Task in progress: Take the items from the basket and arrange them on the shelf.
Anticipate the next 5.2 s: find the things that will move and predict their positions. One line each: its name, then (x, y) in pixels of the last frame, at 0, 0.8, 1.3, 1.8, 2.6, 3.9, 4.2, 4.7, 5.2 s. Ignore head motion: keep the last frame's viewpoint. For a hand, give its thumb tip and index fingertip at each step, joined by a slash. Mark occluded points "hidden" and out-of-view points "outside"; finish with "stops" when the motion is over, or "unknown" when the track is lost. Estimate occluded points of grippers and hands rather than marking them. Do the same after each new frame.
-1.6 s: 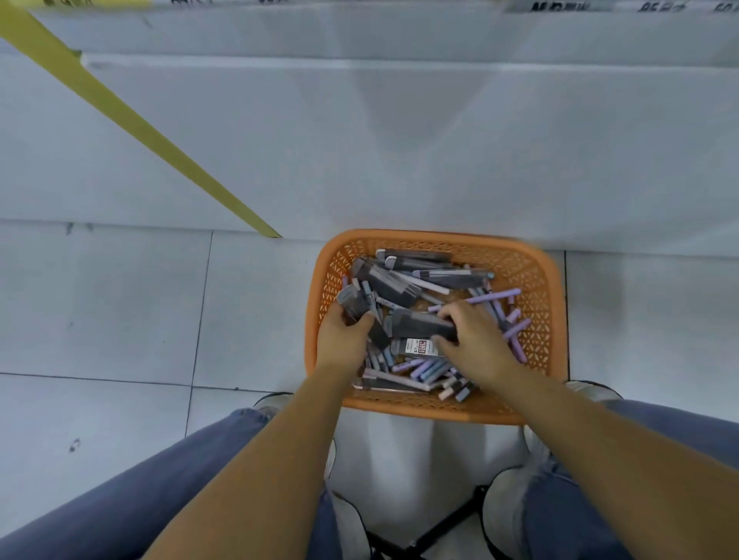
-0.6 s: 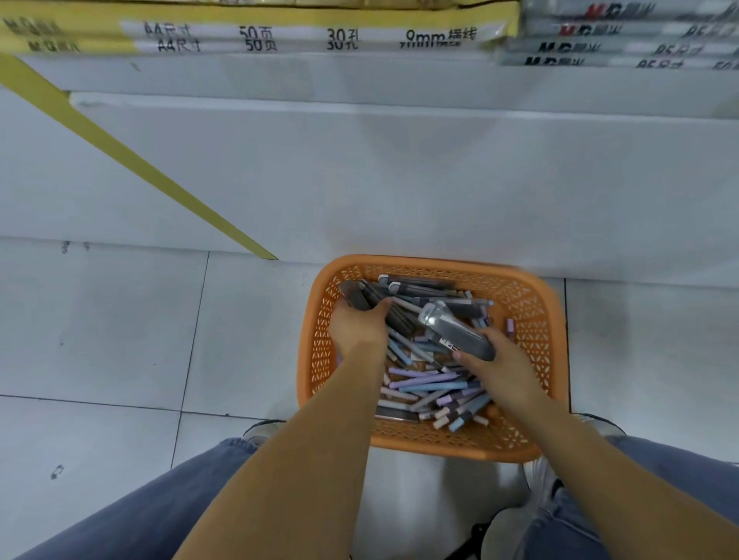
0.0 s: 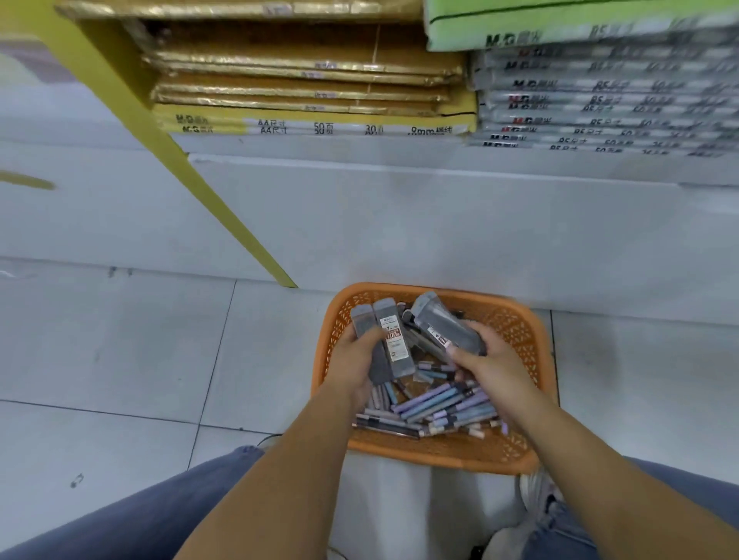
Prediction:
dark pencil lead case: (447, 324) (515, 58) hidden hidden hidden hidden hidden hidden hidden
dark pencil lead case: (394, 337) (434, 222) hidden hidden hidden hidden hidden hidden hidden
dark pencil lead case: (371, 343) (364, 233) hidden hidden hidden hidden hidden hidden hidden
left hand: (387, 330)/(387, 319) (498, 159)/(458, 83) unknown
right hand: (447, 348)/(451, 323) (544, 186)/(539, 193) unknown

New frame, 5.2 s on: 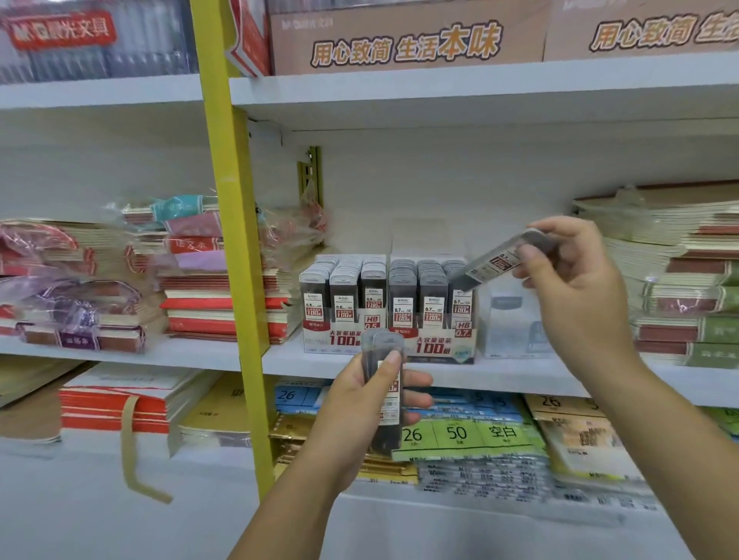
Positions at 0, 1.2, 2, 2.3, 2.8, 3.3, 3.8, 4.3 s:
dark pencil lead case: (502, 260) (462, 292) hidden hidden hidden hidden hidden hidden
dark pencil lead case: (388, 390) (422, 354) (463, 307) hidden hidden hidden hidden hidden
dark pencil lead case: hidden (395, 385) (390, 377) (400, 373) (436, 356) (494, 262) (463, 302) (464, 321)
left hand: (395, 352)/(408, 351) (430, 382)/(429, 360) (398, 362)/(408, 349) (408, 367)/(418, 352) (428, 382)/(430, 359) (412, 362)/(405, 319) (419, 380)/(406, 331) (396, 487)/(401, 458)
right hand: (522, 246)/(528, 228) (439, 322)/(434, 327) (467, 283)/(465, 268) (443, 299)/(432, 290) (461, 313)/(453, 300) (510, 254)/(514, 227) (470, 273)/(462, 261) (473, 404)/(459, 394)

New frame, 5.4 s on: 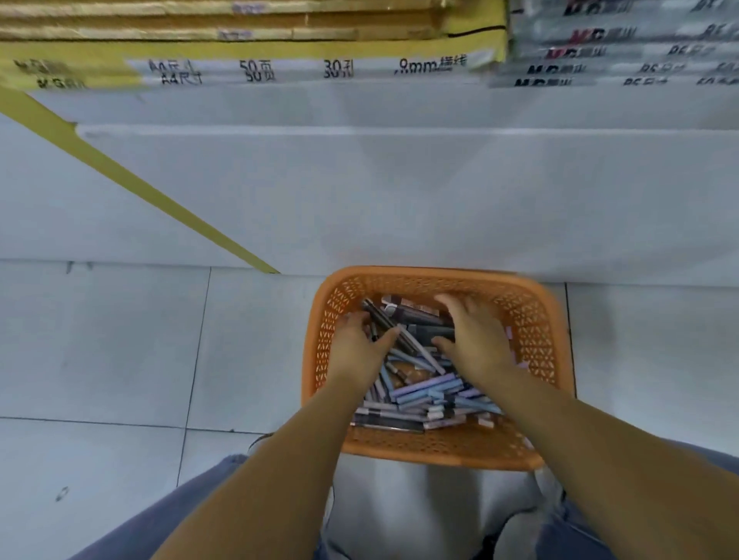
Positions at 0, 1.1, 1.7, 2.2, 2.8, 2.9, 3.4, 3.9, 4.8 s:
dark pencil lead case: hidden (456, 353) (462, 353) (485, 325) (590, 291) hidden hidden hidden hidden
white-capped pencil lead case: hidden (440, 342) (448, 342) (455, 275) hidden hidden hidden hidden hidden
dark pencil lead case: hidden (376, 384) (393, 394) (357, 321) (340, 196) hidden hidden hidden hidden
left hand: (396, 325)/(372, 315) (384, 422)/(382, 398) (388, 418)/(391, 394) (380, 339)/(393, 334) (488, 199)/(549, 166) unknown
right hand: (433, 334)/(438, 300) (459, 369)/(456, 355) (465, 366)/(463, 355) (474, 317)/(467, 290) unknown

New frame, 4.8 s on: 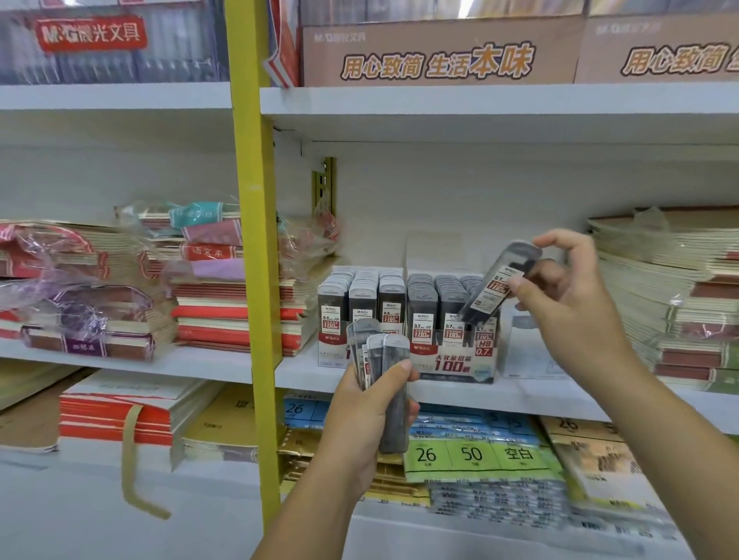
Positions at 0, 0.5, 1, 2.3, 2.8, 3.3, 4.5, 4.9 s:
dark pencil lead case: (500, 284) (455, 294) (421, 323) stops
white-capped pencil lead case: (395, 393) (388, 391) (375, 394) (447, 363) (399, 276) (391, 304) (389, 317) hidden
white-capped pencil lead case: hidden hidden hidden (400, 404) (321, 385) (335, 371) (421, 292) (387, 284)
white-capped pencil lead case: hidden hidden hidden hidden hidden (321, 383) (352, 390) (335, 381)
dark pencil lead case: (365, 352) (357, 352) (346, 354) (382, 363) (305, 350) (299, 353) (329, 362) (312, 352)
left hand: (411, 364)/(404, 360) (400, 359)/(394, 357) (387, 359)/(383, 358) (428, 380)/(416, 365) (343, 352)/(342, 364) (336, 363)/(343, 344) (361, 363)/(366, 360) (347, 372)/(349, 357)
right hand: (507, 277)/(531, 248) (461, 286)/(476, 260) (430, 313)/(427, 282) (460, 341)/(459, 311) (400, 265)/(399, 249) (386, 270)/(386, 257) (438, 274)/(436, 257) (392, 258)/(378, 242)

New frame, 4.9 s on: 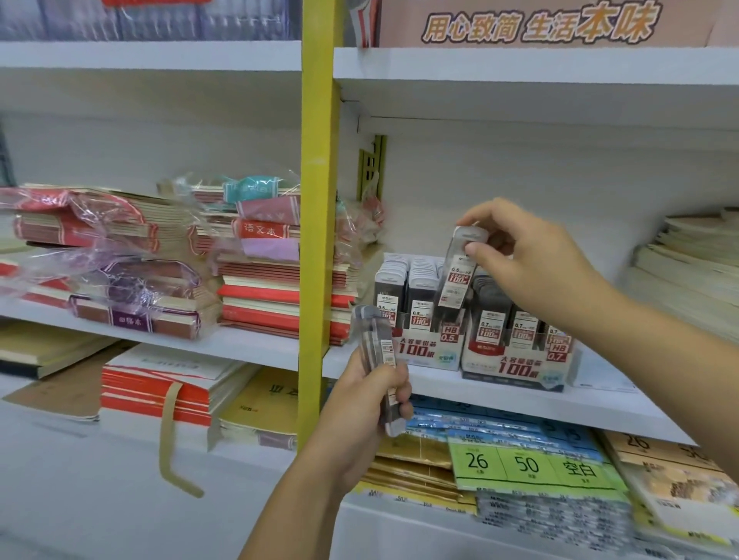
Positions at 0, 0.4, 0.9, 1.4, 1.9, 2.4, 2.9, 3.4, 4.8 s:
white-capped pencil lead case: (458, 275) (454, 296) (458, 308) (461, 322) hidden hidden hidden hidden hidden
white-capped pencil lead case: (388, 375) (398, 368) (423, 373) (457, 392) (494, 281) (453, 308) (455, 311) stops
dark pencil lead case: hidden (379, 349) (400, 352) (399, 352) (402, 349) (402, 350) (425, 358) (509, 317) hidden
dark pencil lead case: (368, 343) (367, 347) (380, 354) (378, 348) (385, 341) (377, 347) (392, 355) (413, 372) (618, 283)
left hand: (406, 367)/(408, 352) (403, 356)/(407, 333) (424, 361)/(435, 346) (433, 364)/(430, 364) (429, 361)/(439, 350) (408, 347)/(406, 324) (425, 363)/(430, 346) (426, 361)/(438, 353) (508, 366)/(494, 319)
right hand: (467, 246)/(455, 227) (450, 265)/(453, 259) (431, 326)/(418, 290) (486, 404)/(485, 390) (495, 283)/(529, 234) (457, 268)/(460, 268) (441, 316)/(431, 278) (523, 292)/(531, 271) (631, 273)/(647, 244)

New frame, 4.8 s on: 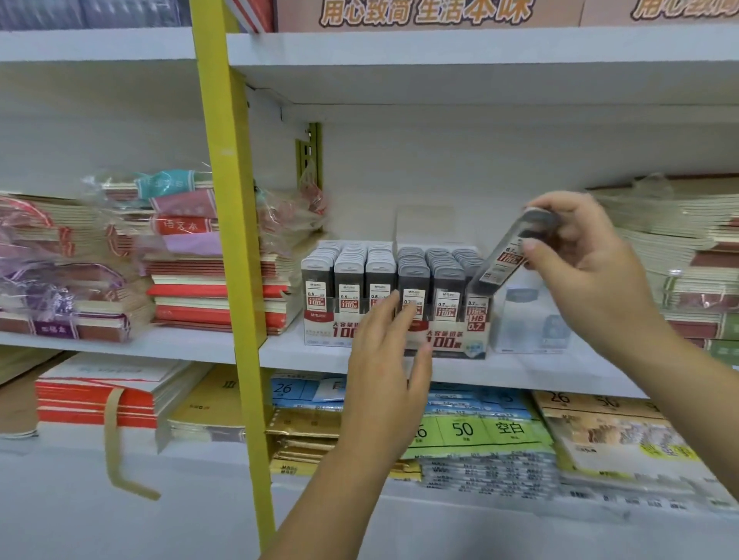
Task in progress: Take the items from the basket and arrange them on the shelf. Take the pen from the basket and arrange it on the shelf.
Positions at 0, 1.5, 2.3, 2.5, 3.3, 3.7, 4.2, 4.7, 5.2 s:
dark pencil lead case: (512, 253) hidden hidden hidden hidden (482, 303) (482, 303) (482, 303) hidden
bunch of pastel pens: hidden outside outside outside outside outside (426, 466) (446, 360) (475, 300)
small bunch of gray and purple pens: hidden hidden outside outside outside outside (454, 454) (469, 373) (497, 314)
purple pen: hidden hidden hidden hidden outside outside (495, 486) (537, 383) (610, 251)
left hand: (426, 339)/(414, 297) outside outside outside outside outside (478, 453)/(474, 452) (479, 346)/(483, 348) (503, 289)/(514, 291)
right hand: (521, 243)/(524, 214) outside outside outside outside outside (467, 476)/(438, 460) (538, 401)/(555, 411) (662, 218)/(680, 195)

